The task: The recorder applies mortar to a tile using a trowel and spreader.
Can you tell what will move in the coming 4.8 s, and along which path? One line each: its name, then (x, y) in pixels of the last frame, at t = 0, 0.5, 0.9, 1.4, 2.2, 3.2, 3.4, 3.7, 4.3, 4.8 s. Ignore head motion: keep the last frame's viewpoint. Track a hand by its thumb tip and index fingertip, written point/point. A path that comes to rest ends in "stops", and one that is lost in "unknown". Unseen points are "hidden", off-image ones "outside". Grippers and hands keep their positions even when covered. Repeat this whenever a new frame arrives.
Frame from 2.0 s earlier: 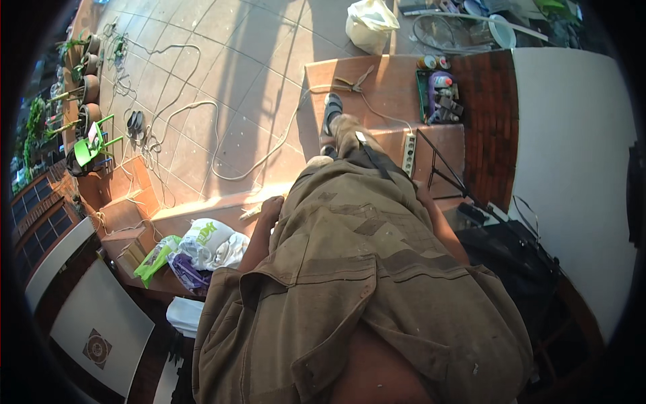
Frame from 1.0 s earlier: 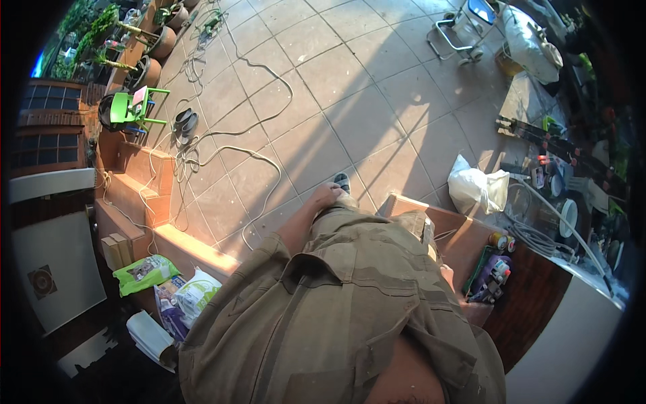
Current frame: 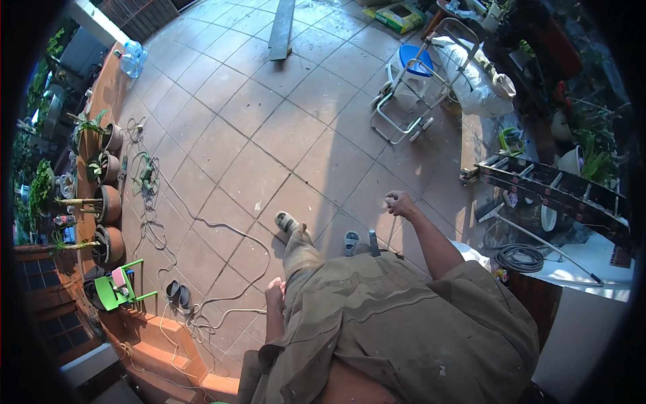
left hand: (278, 280)/(282, 281) (230, 197)/(233, 199) (209, 143)/(212, 147) (192, 100)/(194, 104) (191, 30)/(193, 33) outside/(255, 1) outside outside outside outside
right hand: (385, 199)/(384, 199) (357, 208)/(356, 209) (319, 117)/(320, 120) (296, 37)/(297, 39) (259, 1)/(261, 4) (304, 21)/(302, 22) (344, 14)/(343, 14) (401, 14)/(401, 18) (470, 76)/(469, 82) (480, 85)/(480, 87)

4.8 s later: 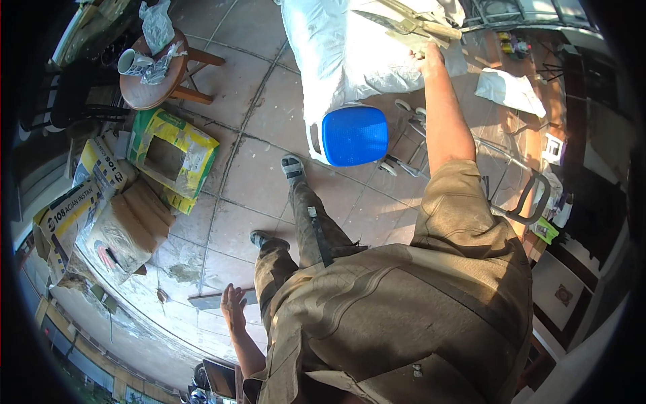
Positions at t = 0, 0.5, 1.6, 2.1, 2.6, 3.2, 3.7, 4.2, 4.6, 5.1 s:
green plastic spreader: (409, 38) (406, 67) (193, 258) (187, 256) (165, 254) (174, 266) (184, 284) (187, 269) (190, 267) (193, 279)
left hand: (230, 290)/(232, 286) (258, 293)/(260, 286) (224, 347)/(223, 346) (214, 325)/(214, 322) (207, 328)/(207, 324) (204, 325)/(205, 322) (205, 324)/(205, 321) (205, 310)/(206, 307) (187, 278)/(186, 279) (195, 315)/(193, 309)
right hand: (415, 42)/(415, 42) (418, 73)/(411, 67) (196, 259)/(195, 250) (191, 258)/(191, 249) (159, 252)/(155, 247) (173, 264)/(169, 259) (180, 277)/(176, 273) (185, 264)/(179, 256) (194, 269)/(193, 261) (197, 282)/(197, 276)

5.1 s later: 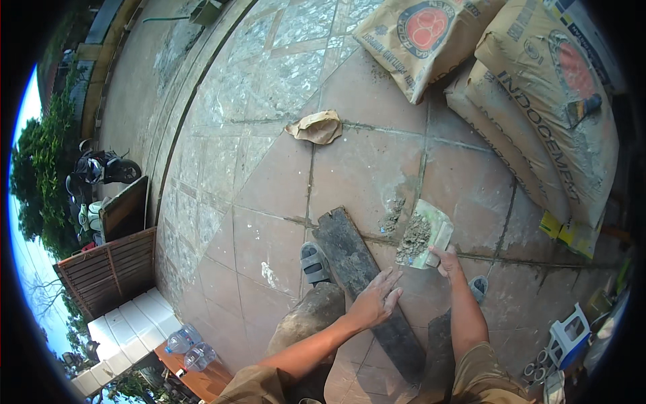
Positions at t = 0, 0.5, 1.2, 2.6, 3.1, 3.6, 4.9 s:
green plastic spreader: (425, 234) (221, 60) (452, 217) (386, 226) (426, 255) (297, 129) (600, 131)
left hand: (400, 290)/(397, 270) (366, 281)/(363, 267) (372, 286)/(369, 275) (395, 243)/(381, 230) (290, 346)/(281, 327) (282, 331)/(277, 319) (201, 293)/(204, 294)
right hand: (427, 247)/(429, 239) (218, 67)/(233, 66) (459, 221)/(465, 214) (391, 238)/(396, 229) (436, 257)/(439, 246) (313, 139)/(340, 132) (444, 348)/(442, 342)

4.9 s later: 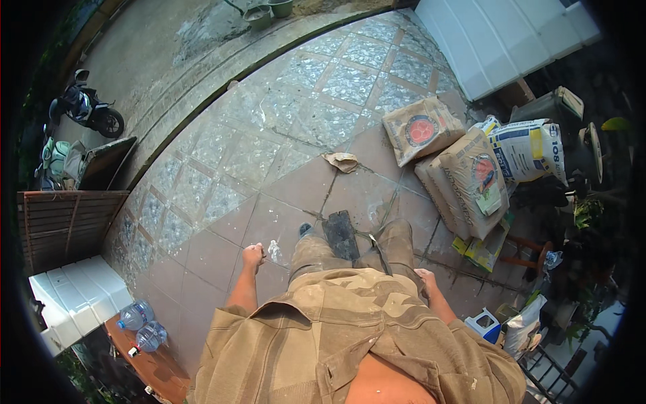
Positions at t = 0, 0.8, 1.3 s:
left hand: (261, 246)/(263, 248) (230, 213)/(234, 214) (176, 129)/(179, 131)
right hand: (413, 270)/(411, 271) (327, 76)/(328, 78) (320, 129)/(320, 130)

